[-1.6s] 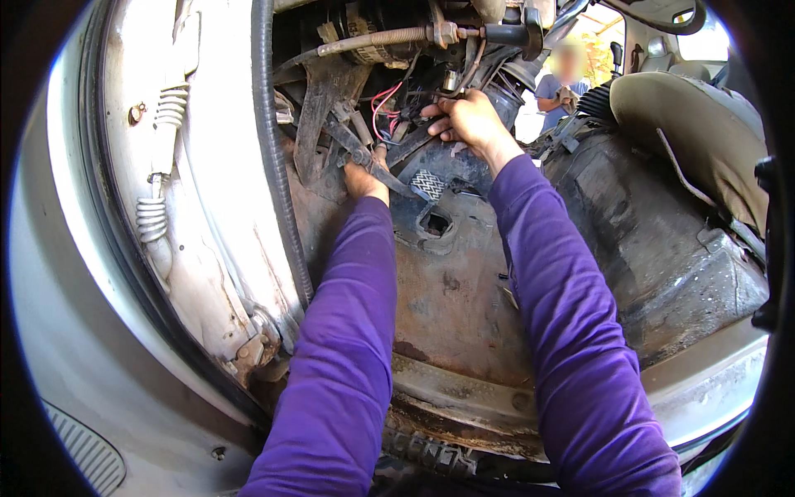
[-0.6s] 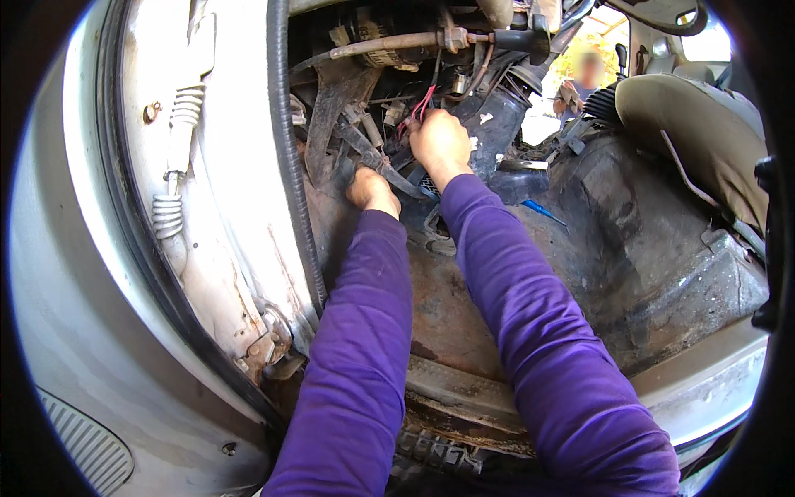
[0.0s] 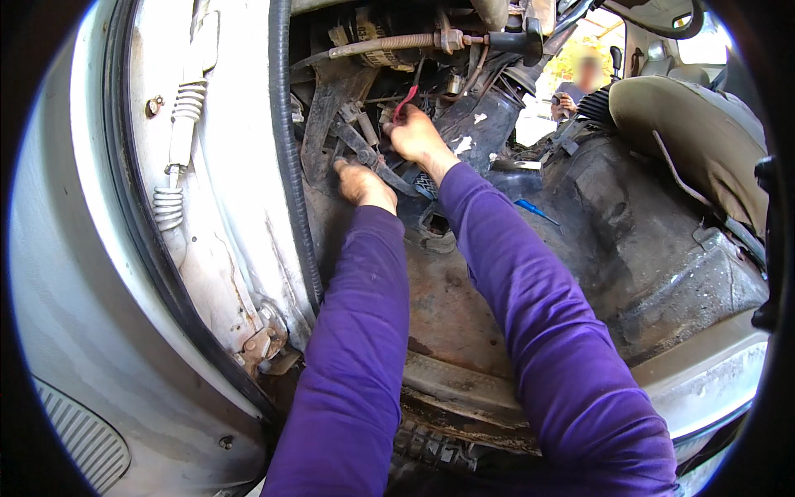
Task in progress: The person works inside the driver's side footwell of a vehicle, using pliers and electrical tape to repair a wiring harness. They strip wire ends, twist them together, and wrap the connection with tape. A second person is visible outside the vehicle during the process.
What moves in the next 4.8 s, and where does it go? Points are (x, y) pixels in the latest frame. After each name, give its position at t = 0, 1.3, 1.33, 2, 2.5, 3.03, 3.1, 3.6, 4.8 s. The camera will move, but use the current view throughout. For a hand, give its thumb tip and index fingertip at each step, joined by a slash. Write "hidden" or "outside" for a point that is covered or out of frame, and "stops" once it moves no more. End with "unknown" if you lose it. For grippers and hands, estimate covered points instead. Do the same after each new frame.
left hand: (338, 156)/(359, 153) (337, 161)/(352, 157) (340, 158)/(351, 155) (394, 88)/(392, 85) (439, 96)/(440, 74) (440, 109)/(429, 75) (439, 107)/(425, 72) (471, 116)/(466, 110) (476, 124)/(451, 98)
right hand: (389, 124)/(393, 113) (394, 141)/(394, 130) (394, 141)/(394, 130) (402, 141)/(404, 138) (491, 82)/(485, 79) (469, 83)/(462, 80) (467, 87)/(457, 82) (479, 84)/(480, 79) (481, 72)/(482, 75)

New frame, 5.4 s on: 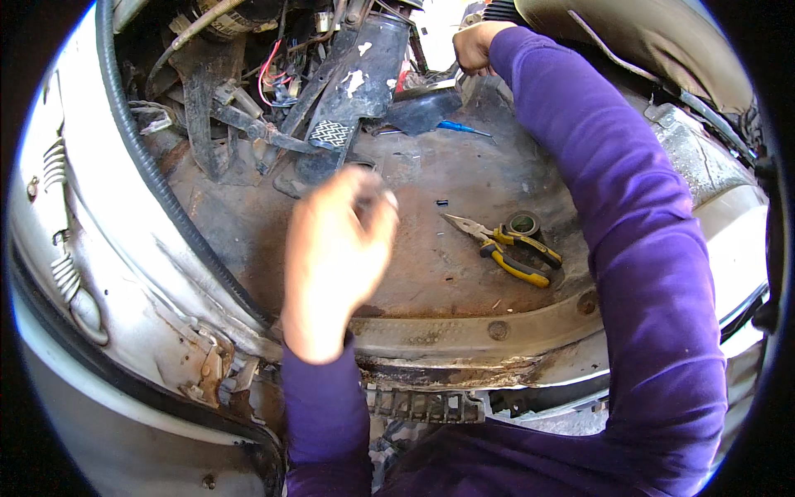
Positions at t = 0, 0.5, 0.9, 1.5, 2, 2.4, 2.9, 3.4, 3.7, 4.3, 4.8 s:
yellow-handled needle-nose pliers: (498, 242) (498, 242) (498, 242) (498, 242) (498, 242) (496, 245) (472, 265) (476, 285) (602, 336) (687, 14) hidden
left hand: (381, 208)/(378, 196) (402, 287)/(393, 248) (402, 286)/(390, 249) (399, 268)/(375, 239) (391, 261)/(364, 232) (402, 274)/(374, 233) (408, 288)/(368, 238) (388, 286)/(354, 253) (368, 291)/(345, 270) (373, 287)/(346, 258) outside
right hand: (470, 65)/(475, 71) (507, 57)/(501, 56) (470, 85)/(465, 83) (411, 146)/(415, 126) (488, 256)/(491, 218) (482, 262)/(487, 233) (476, 268)/(468, 254) (461, 269)/(457, 266) (660, 266)/(575, 310) unknown

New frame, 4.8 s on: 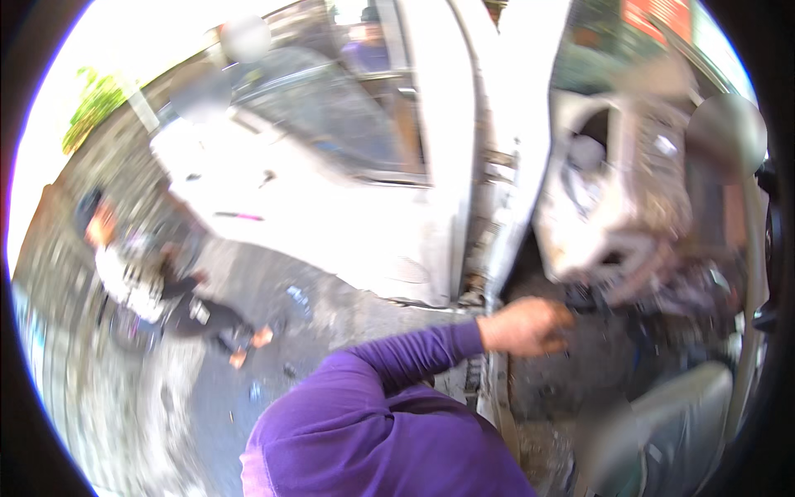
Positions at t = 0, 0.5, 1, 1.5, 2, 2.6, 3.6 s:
left hand: (557, 345)/(567, 326) (449, 430)/(460, 418) (393, 429)/(405, 416) (325, 428)/(337, 412) (324, 431)/(335, 416) (322, 426)/(332, 411) (324, 432)/(335, 418)
right hand: (694, 360)/(702, 357) (343, 336)/(351, 321) (184, 278)/(188, 269) (141, 254)/(144, 247) (127, 252)/(129, 248) (107, 255)/(109, 253) (76, 219)/(78, 216)

